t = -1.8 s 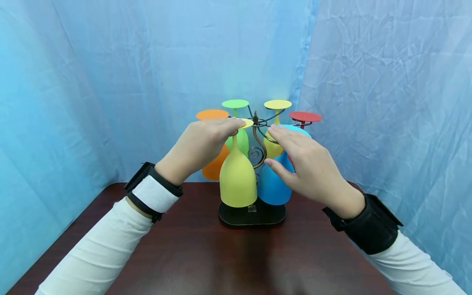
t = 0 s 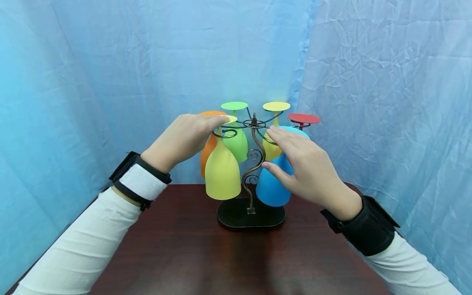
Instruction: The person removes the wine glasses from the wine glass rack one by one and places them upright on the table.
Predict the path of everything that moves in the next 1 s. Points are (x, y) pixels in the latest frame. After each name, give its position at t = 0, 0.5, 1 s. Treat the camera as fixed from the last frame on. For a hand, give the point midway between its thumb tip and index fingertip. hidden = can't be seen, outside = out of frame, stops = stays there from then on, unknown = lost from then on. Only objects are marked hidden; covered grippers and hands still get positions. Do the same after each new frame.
yellow plastic wine glass: (222, 166) (240, 163) (240, 179)
left hand: (223, 126) (244, 121) (236, 134)

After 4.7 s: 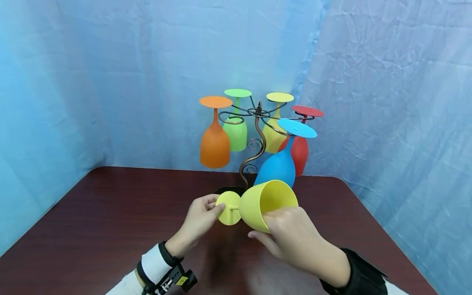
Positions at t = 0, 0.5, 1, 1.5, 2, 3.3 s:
yellow plastic wine glass: (261, 206) (297, 220) (335, 204) (335, 196) (335, 196) (337, 200)
left hand: (228, 202) (228, 209) (227, 212) (226, 215) (226, 219) (242, 128)
right hand: (260, 235) (301, 246) (334, 214) (334, 200) (332, 198) (288, 135)

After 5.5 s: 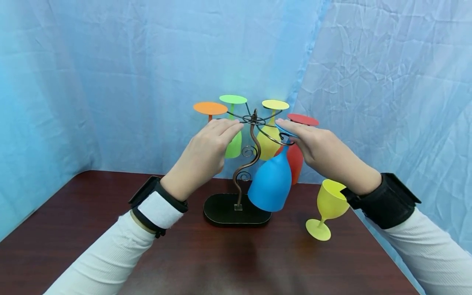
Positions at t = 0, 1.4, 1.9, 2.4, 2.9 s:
blue plastic wine glass: (273, 176) (258, 165) (258, 154) (274, 155) (288, 170)
right hand: (287, 135) (260, 121) (264, 110) (283, 112) (309, 127)

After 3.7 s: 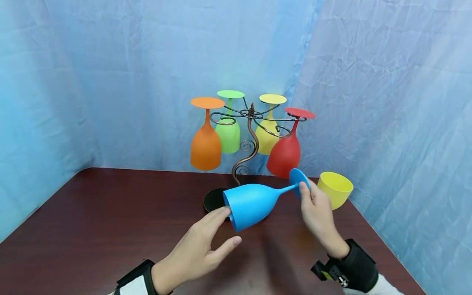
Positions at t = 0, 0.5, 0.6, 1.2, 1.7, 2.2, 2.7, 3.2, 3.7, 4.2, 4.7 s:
blue plastic wine glass: (258, 202) (231, 206) (227, 205) (210, 207) (167, 179) (140, 173) (141, 174) (143, 177) (143, 178) (144, 179) (147, 180)
left hand: (240, 222) (235, 219) (234, 218) (221, 221) (169, 197) (146, 183) (149, 179) (152, 180) (153, 181) (158, 160) (192, 123)
right hand: (299, 189) (273, 205) (269, 205) (249, 216) (236, 213) (245, 218) (246, 219) (247, 220) (245, 219) (250, 213) (274, 145)

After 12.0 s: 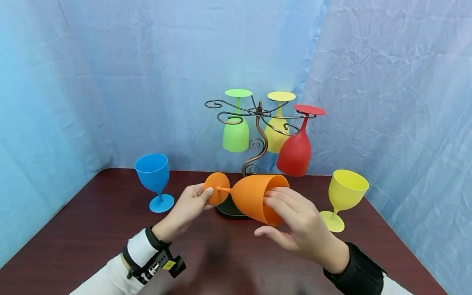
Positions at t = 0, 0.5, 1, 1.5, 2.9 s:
orange plastic wine glass: (253, 196) (259, 202) (258, 203) (276, 202) (379, 222)
left hand: (218, 187) (224, 194) (224, 200) (224, 203) (223, 217)
right hand: (260, 217) (254, 224) (252, 226) (272, 230) (380, 231)

